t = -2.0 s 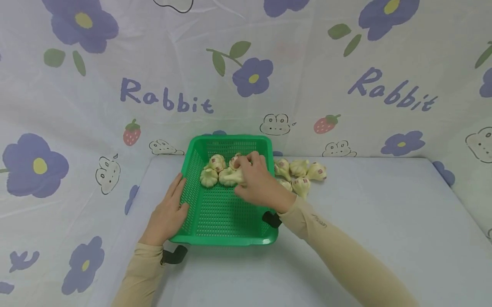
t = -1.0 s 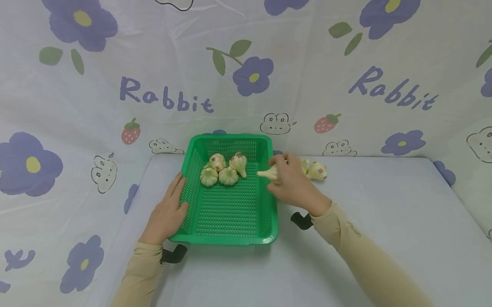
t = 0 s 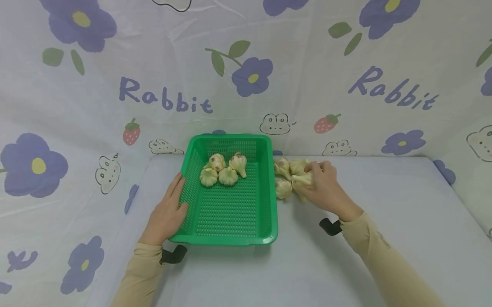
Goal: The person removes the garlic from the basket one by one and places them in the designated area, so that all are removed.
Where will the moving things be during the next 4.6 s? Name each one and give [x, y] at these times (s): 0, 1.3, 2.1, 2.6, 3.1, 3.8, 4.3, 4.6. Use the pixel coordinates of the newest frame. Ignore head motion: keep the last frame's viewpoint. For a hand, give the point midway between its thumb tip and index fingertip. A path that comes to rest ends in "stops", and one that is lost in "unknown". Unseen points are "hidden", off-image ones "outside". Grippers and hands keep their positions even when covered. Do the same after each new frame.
garlic bulb: [307, 179] [320, 192] stops
right hand: [302, 177] [315, 188] [314, 185] [315, 182] [314, 174] [289, 169] [267, 165] [256, 166]

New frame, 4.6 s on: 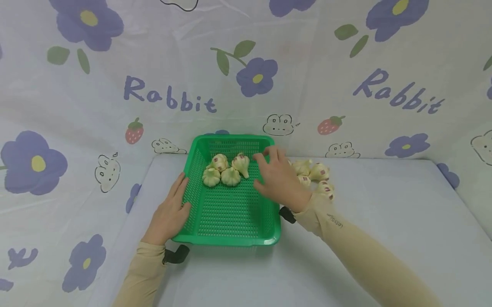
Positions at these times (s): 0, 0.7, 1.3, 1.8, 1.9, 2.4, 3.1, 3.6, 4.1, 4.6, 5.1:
right hand: [259, 167] [239, 168] [231, 167] [229, 172] [229, 173] [228, 176] [228, 180] [229, 180] [231, 180] [229, 178] [229, 175]

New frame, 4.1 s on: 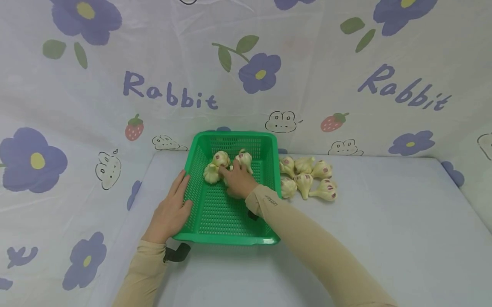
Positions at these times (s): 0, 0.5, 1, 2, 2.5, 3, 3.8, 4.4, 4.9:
garlic bulb: [227, 177] [227, 176] [228, 172] [249, 169] [272, 167] [288, 174] [288, 201] [288, 205] [288, 206]
right hand: [232, 178] [231, 176] [231, 172] [250, 169] [272, 166] [284, 172] [286, 197] [282, 200] [280, 200]

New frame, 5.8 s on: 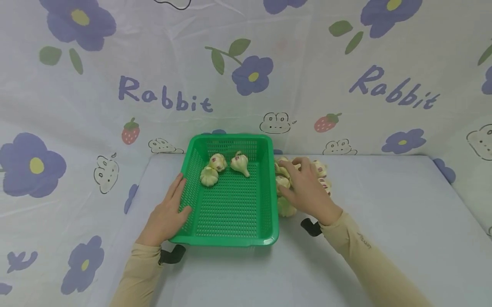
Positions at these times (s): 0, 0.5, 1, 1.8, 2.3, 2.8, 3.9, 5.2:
right hand: [281, 172] [262, 165] [242, 151] [237, 155] [237, 159] [237, 164] [241, 163] [237, 156]

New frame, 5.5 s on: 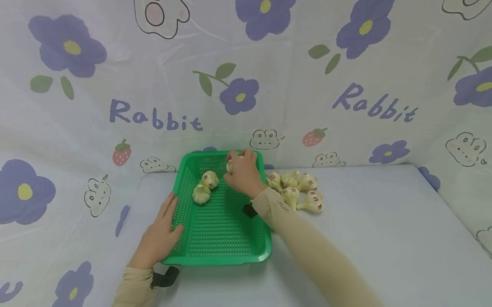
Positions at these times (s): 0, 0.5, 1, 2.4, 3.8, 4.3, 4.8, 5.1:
garlic bulb: [234, 167] [250, 174] [272, 182] [294, 218] stops
right hand: [235, 166] [250, 172] [270, 180] [291, 210] [298, 194] [294, 187] [271, 182] [256, 178]

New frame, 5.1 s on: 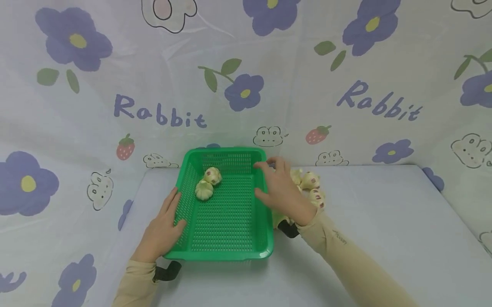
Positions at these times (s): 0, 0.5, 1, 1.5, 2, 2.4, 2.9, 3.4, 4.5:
right hand: [259, 175] [239, 174] [229, 174] [223, 174] [217, 174] [216, 176] [216, 180] [219, 184] [222, 180]

